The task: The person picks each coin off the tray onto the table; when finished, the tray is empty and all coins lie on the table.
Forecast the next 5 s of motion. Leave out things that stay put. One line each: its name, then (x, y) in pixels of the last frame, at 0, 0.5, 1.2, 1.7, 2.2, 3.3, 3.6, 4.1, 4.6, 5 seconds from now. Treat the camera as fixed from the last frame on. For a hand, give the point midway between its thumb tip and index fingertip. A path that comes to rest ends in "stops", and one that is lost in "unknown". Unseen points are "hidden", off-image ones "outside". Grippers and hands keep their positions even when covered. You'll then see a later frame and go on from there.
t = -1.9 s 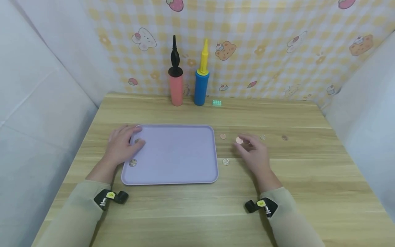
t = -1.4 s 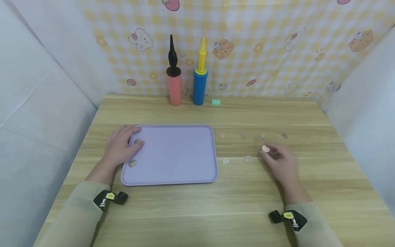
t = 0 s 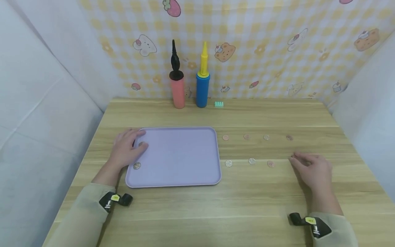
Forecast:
large silver coin: (137, 165) (137, 165) (137, 165) (137, 165) (137, 165) (137, 165) (137, 165) (138, 173) stops
right hand: (293, 156) (290, 155) (275, 156) (241, 151) (199, 149) (135, 168) (131, 168) (133, 172) (136, 175) (131, 178)

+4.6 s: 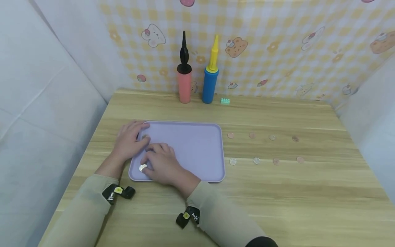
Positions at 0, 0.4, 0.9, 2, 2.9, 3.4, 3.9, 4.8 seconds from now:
large silver coin: (143, 167) (142, 166) (141, 165) (166, 160) (209, 135) (282, 117) (322, 134) hidden
right hand: (139, 168) (134, 171) (134, 167) (159, 163) (203, 136) (278, 116) (321, 131) (317, 139)

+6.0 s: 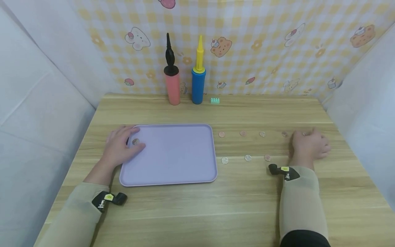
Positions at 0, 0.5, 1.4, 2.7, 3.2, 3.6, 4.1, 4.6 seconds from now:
left hand: (138, 136) (135, 134) (131, 128) (130, 128) (129, 127) stops
right hand: (306, 130) (270, 115) (193, 128) (140, 150) (124, 145) (125, 151) (124, 159) (124, 163)

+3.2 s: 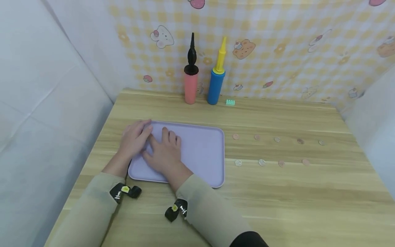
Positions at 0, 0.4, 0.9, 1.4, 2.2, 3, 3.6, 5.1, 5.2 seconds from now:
small coin: hidden hidden hidden hidden hidden hidden (223, 155) (323, 165) (323, 165)
right hand: (140, 140) (141, 146) (140, 153) (140, 157) (138, 158) (177, 154) (218, 157) (325, 165) (326, 165)

